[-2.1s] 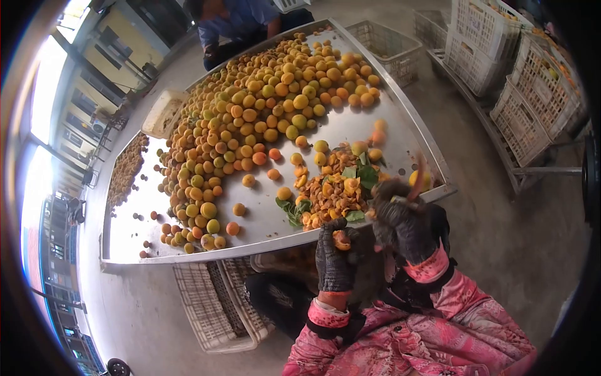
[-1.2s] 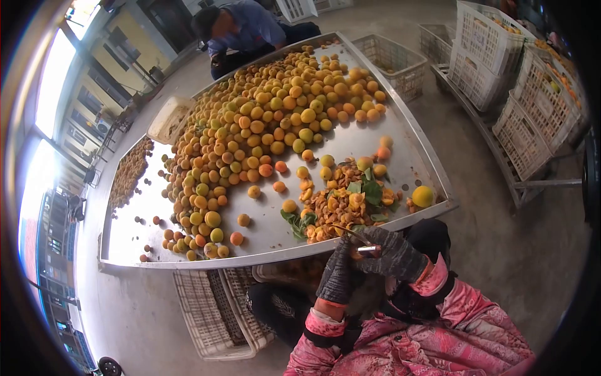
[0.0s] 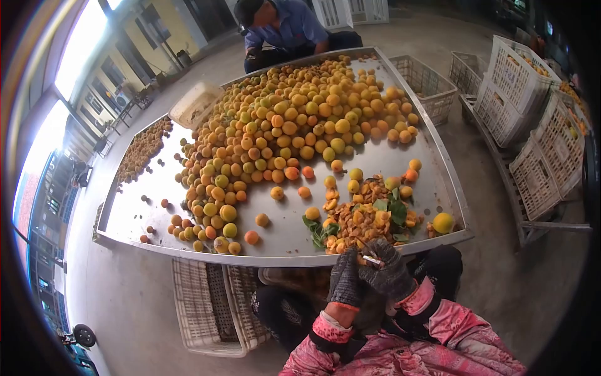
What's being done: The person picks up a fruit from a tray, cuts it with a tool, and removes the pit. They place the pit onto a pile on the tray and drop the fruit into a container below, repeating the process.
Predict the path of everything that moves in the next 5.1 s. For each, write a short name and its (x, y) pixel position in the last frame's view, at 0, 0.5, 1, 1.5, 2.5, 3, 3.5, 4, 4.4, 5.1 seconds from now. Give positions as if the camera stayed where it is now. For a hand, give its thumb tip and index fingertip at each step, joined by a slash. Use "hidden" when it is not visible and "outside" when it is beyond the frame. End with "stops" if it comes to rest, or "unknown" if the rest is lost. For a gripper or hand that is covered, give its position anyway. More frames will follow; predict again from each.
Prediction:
curved knife with red handle: (370, 256) (399, 236) (407, 250) (391, 232) (406, 215) (403, 202) (396, 215) (393, 223) (401, 230) (401, 222)
orange apricot: (361, 259) (352, 259) (324, 283) hidden hidden hidden hidden hidden hidden hidden
orange-red apricot: (292, 173) (292, 173) (292, 173) (292, 173) (292, 173) (292, 173) (294, 172) (301, 176) (306, 178) (326, 183)
left hand: (352, 259)/(352, 249) (346, 252)/(352, 255) (321, 284)/(320, 279) (304, 286)/(309, 280) (380, 278)/(382, 266) (355, 248)/(351, 233) (300, 173)/(293, 160) (304, 174)/(301, 171) (312, 178)/(300, 175) (340, 190)/(328, 174)
right hand: (357, 273)/(364, 248) (377, 253)/(381, 237) (386, 266)/(389, 267) (379, 246)/(380, 230) (400, 225)/(387, 219) (398, 214)/(390, 217) (392, 229)/(387, 227) (393, 234)/(385, 239) (403, 240)/(397, 245) (397, 237)/(393, 236)

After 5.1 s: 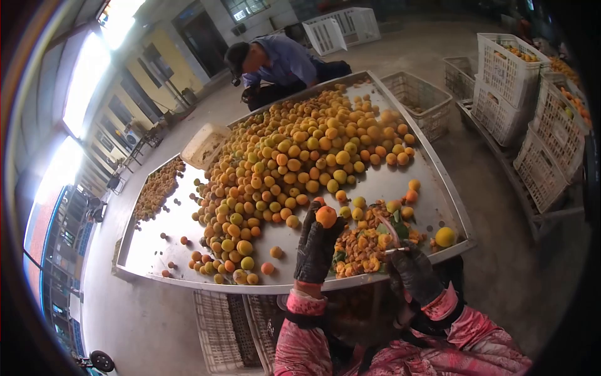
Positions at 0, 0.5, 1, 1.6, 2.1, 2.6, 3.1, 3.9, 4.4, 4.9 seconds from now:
curved knife with red handle: (396, 244) (383, 266) (384, 270) (383, 271) (381, 277) (378, 271) (373, 271) (387, 274) stops
orange-red apricot: (326, 216) (356, 255) (362, 261) (367, 271) (366, 274) (365, 274) (360, 274) (370, 270) (365, 273) (366, 276)
left hand: (336, 223)/(326, 209) (359, 262)/(355, 247) (360, 272)/(361, 250) (370, 284)/(360, 264) (370, 286)/(365, 267) (365, 284)/(360, 263) (362, 282)/(365, 265) (369, 281)/(366, 266) (365, 282)/(366, 269) (373, 279)/(371, 269)
right hand: (393, 258)/(390, 257) (381, 288)/(375, 277) (383, 296)/(377, 281) (387, 297)/(377, 288) (381, 304)/(377, 287) (379, 306)/(374, 287) (374, 313)/(368, 290) (385, 308)/(380, 288) (383, 302)/(378, 286) (383, 303)/(375, 287)

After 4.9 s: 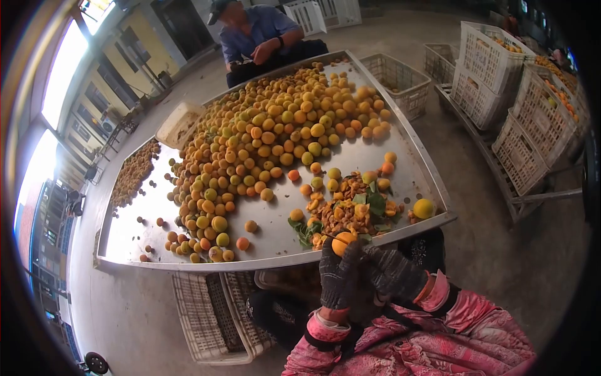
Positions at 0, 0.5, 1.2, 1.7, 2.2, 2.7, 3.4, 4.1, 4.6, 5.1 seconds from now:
curved knife with red handle: (361, 241) (375, 245) (366, 255) (354, 254) (394, 227) (434, 211) (435, 222) (402, 223) (391, 231) (342, 276)
orange-red apricot: (344, 243) (320, 246) (348, 271) (340, 265) (339, 267) (363, 271) (368, 275) (374, 286) (358, 273) (335, 276)
left hand: (351, 246)/(349, 236) (320, 247)/(327, 238) (313, 271)/(326, 268) (339, 279)/(335, 264) (346, 263)/(342, 252) (367, 267)/(357, 252) (352, 265)/(369, 260) (377, 269)/(368, 252) (333, 252)/(355, 251) (318, 262)/(334, 263)
right hand: (363, 273)/(354, 257) (372, 274)/(367, 262) (349, 281)/(346, 258) (343, 272)/(338, 254) (381, 241)/(373, 244) (403, 221)/(400, 205) (396, 236)/(396, 217) (369, 255)/(365, 246) (373, 254)/(368, 242) (341, 286)/(334, 268)

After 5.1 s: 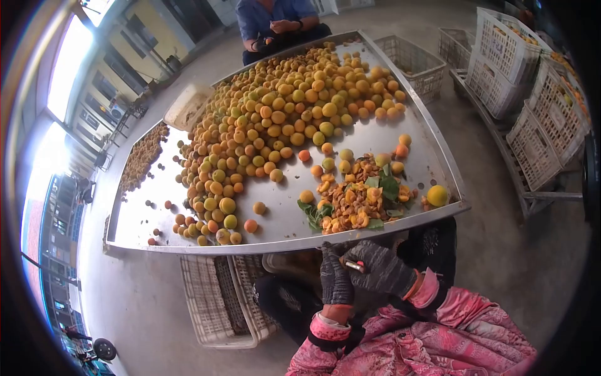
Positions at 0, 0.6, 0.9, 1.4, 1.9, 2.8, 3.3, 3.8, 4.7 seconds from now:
curved knife with red handle: (351, 263) (396, 189) (395, 186) (397, 187) (374, 196) (355, 223) (359, 213) stops
small red-blushed apricot: (304, 156) (304, 156) (304, 156) (318, 139) (328, 184) (335, 212) (347, 214) (351, 213) (352, 213)
left hand: (328, 247)/(344, 248) (314, 242)/(316, 239) (303, 162)/(295, 163) (316, 140)/(317, 139) (325, 188)/(326, 170) (348, 218)/(333, 203) (355, 224)/(349, 204) (352, 218)/(356, 206) (349, 215)/(352, 205)
right hand: (350, 274)/(343, 255) (389, 205)/(396, 188) (396, 199)/(395, 194) (397, 201)/(394, 194) (377, 217)/(376, 203) (366, 253)/(357, 238) (378, 249)/(362, 231) (375, 245)/(366, 229) (371, 240)/(362, 226)

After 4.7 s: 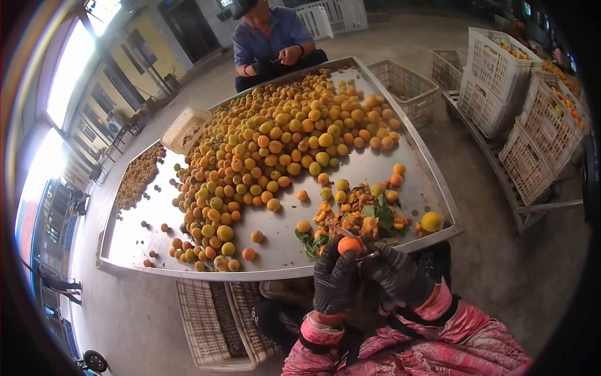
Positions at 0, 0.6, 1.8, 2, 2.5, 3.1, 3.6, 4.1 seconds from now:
curved knife with red handle: (360, 243) (357, 237) (363, 243) (384, 238) (364, 253) (363, 253) (348, 263) (364, 261)
small red-blushed apricot: (349, 246) (350, 242) (351, 247) (345, 245) (355, 268) (343, 275) (334, 279) (341, 276)
left hand: (347, 249)/(350, 238) (350, 245)/(355, 238) (360, 247)/(361, 244) (346, 248)/(349, 244) (344, 267)/(353, 264) (322, 283)/(322, 271) (328, 283)/(340, 281) (332, 279)/(344, 277)
right hand: (367, 270)/(359, 257) (368, 269)/(363, 255) (372, 267)/(361, 260) (374, 262)/(369, 249) (350, 283)/(353, 255) (354, 275)/(348, 260) (338, 285)/(333, 276) (347, 281)/(346, 271)

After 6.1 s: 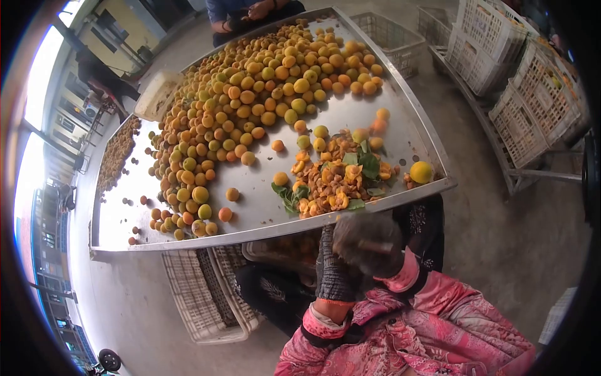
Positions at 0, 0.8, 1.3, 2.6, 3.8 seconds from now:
curved knife with red handle: (374, 245) (338, 227) (366, 172) (364, 174) (345, 207)
yellow-orange apricot: hidden hidden hidden (295, 159) (326, 209)
left hand: (334, 231)/(350, 223) (300, 242)/(316, 244) (282, 224)/(287, 217) (301, 168)/(284, 145) (331, 215)/(325, 192)
right hand: (339, 249)/(340, 247) (331, 241)/(326, 222) (368, 191)/(374, 166) (364, 189)/(358, 176) (368, 234)/(348, 215)

